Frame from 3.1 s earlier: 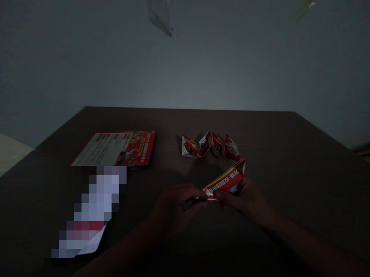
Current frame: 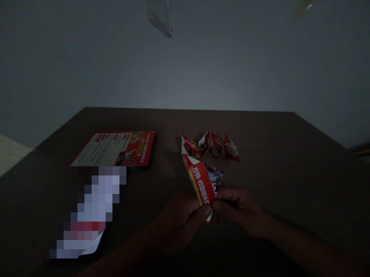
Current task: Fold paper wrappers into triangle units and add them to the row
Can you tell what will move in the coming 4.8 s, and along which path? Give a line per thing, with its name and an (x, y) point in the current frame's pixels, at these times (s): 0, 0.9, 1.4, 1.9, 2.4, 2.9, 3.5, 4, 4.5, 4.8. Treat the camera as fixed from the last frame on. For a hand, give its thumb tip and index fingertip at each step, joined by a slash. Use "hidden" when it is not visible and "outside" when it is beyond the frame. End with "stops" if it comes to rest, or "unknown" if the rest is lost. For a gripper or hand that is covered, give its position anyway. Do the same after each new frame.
red and white folded paper flyer: (203, 183) (202, 179) (202, 179) (199, 178) (198, 178) (199, 189) (202, 191) (202, 192) (203, 193) (201, 203)
left hand: (211, 210)/(212, 227) (209, 204)/(209, 224) (211, 205)/(209, 225) (209, 202)/(203, 224) (208, 202)/(206, 219) (191, 196)/(198, 212) (196, 198)/(200, 215) (196, 197)/(199, 207) (195, 197)/(201, 208) (198, 203)/(202, 200)
right hand: (212, 205)/(211, 216) (211, 219)/(212, 229) (211, 223)/(215, 232) (211, 224)/(217, 234) (211, 218)/(214, 225) (215, 198)/(213, 208) (214, 201)/(211, 208) (214, 202)/(212, 211) (214, 206)/(211, 215) (212, 211)/(211, 222)

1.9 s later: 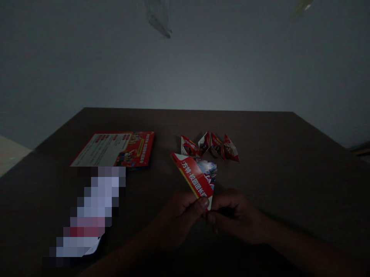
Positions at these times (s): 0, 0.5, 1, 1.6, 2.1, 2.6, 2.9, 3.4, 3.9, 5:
red and white folded paper flyer: (198, 177) (197, 177) (198, 188) (201, 190) (201, 190) (202, 192) (200, 202) (193, 199) (190, 196) (208, 193)
left hand: (208, 201)/(202, 222) (206, 201)/(205, 217) (190, 194)/(197, 210) (195, 197)/(199, 214) (195, 195)/(198, 205) (194, 196)/(200, 206) (197, 201)/(201, 199) (195, 197)/(201, 179) (194, 193)/(199, 176) (210, 214)/(204, 175)
right hand: (209, 222)/(216, 232) (210, 216)/(213, 224) (214, 197)/(212, 206) (213, 200)/(210, 206) (213, 200)/(211, 209) (213, 204)/(210, 213) (211, 209)/(210, 220) (210, 224)/(203, 215) (210, 232)/(201, 194) (215, 189)/(217, 190)

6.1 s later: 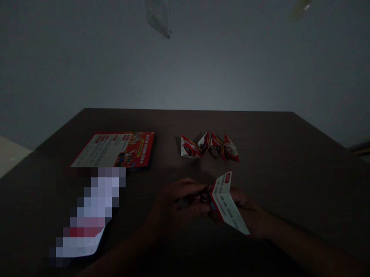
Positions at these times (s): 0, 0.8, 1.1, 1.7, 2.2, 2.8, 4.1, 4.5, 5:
red and white folded paper flyer: (221, 202) (219, 202) (219, 199) (210, 188) (206, 188) (205, 188) (194, 197) (196, 199) (196, 200)
left hand: (210, 211)/(212, 188) (214, 214)/(214, 190) (211, 208)/(212, 199) (201, 195)/(202, 191) (199, 190)/(201, 191) (198, 189)/(199, 190) (204, 197)/(202, 193) (204, 201)/(205, 197) (204, 201)/(206, 198)
right hand: (218, 210)/(214, 223) (217, 212)/(211, 218) (229, 198)/(209, 210) (248, 176)/(230, 166) (221, 184)/(215, 175) (218, 185)/(214, 177) (215, 198)/(210, 186) (216, 205)/(212, 192) (216, 202)/(213, 192)

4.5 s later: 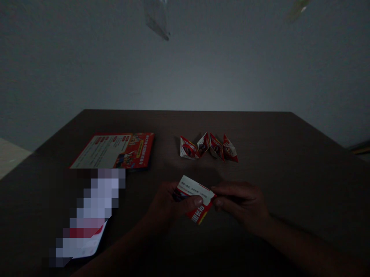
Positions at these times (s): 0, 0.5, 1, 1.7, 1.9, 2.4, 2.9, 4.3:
red and white folded paper flyer: (194, 199) (195, 200) (194, 200) (197, 202) (197, 202) (196, 202) (196, 201) (202, 198)
left hand: (203, 200)/(204, 197) (202, 200)/(205, 197) (203, 201)/(206, 197) (205, 203)/(206, 204) (204, 203)/(204, 204) (206, 200)/(206, 201) (204, 201)/(205, 201) (195, 204)/(210, 195)
right hand: (214, 204)/(211, 191) (214, 202)/(211, 192) (213, 205)/(210, 193) (210, 199)/(210, 207) (211, 199)/(213, 209) (211, 198)/(211, 207) (210, 199)/(209, 206) (215, 189)/(216, 196)

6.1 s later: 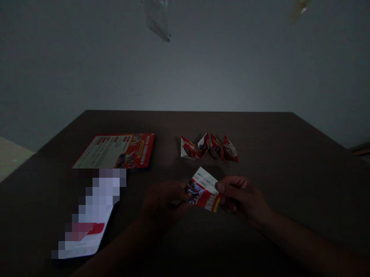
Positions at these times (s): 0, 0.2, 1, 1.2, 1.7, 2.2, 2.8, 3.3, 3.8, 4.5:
red and white folded paper flyer: (204, 190) (208, 187) (207, 190) (207, 190) (204, 194) (200, 189) (200, 185) (201, 187) (203, 182) (205, 181)
left hand: (193, 200)/(189, 203) (195, 196)/(196, 195) (195, 197)/(199, 195) (197, 199)/(202, 192) (196, 203)/(209, 196) (194, 200)/(208, 195) (200, 197)/(205, 191) (199, 198)/(207, 192) (192, 193)/(191, 190) (190, 191)/(182, 201)
right hand: (218, 186)/(220, 195) (220, 182)/(222, 192) (221, 184)/(222, 194) (221, 183)/(223, 193) (217, 189)/(216, 195) (220, 204)/(216, 192) (218, 199)/(214, 190) (217, 199)/(216, 193) (222, 191)/(222, 190) (223, 190)/(223, 189)

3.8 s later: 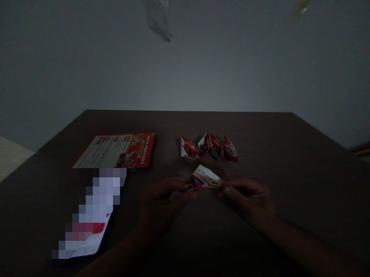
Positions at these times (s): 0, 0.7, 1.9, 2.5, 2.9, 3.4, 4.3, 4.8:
red and white folded paper flyer: (204, 181) (206, 181) (204, 193) (201, 198) (200, 197) (199, 201) stops
left hand: (193, 192)/(192, 189) (191, 190)/(183, 200) (197, 196)/(197, 191) (207, 202)/(208, 200) (206, 202)/(208, 200) (208, 205)/(213, 204) stops
right hand: (223, 190)/(223, 189) (224, 189)/(224, 188) (218, 200)/(214, 197) (217, 206)/(212, 203) (218, 205)/(213, 204) (218, 209)/(213, 205) (218, 206)/(212, 207) (215, 205)/(210, 203)

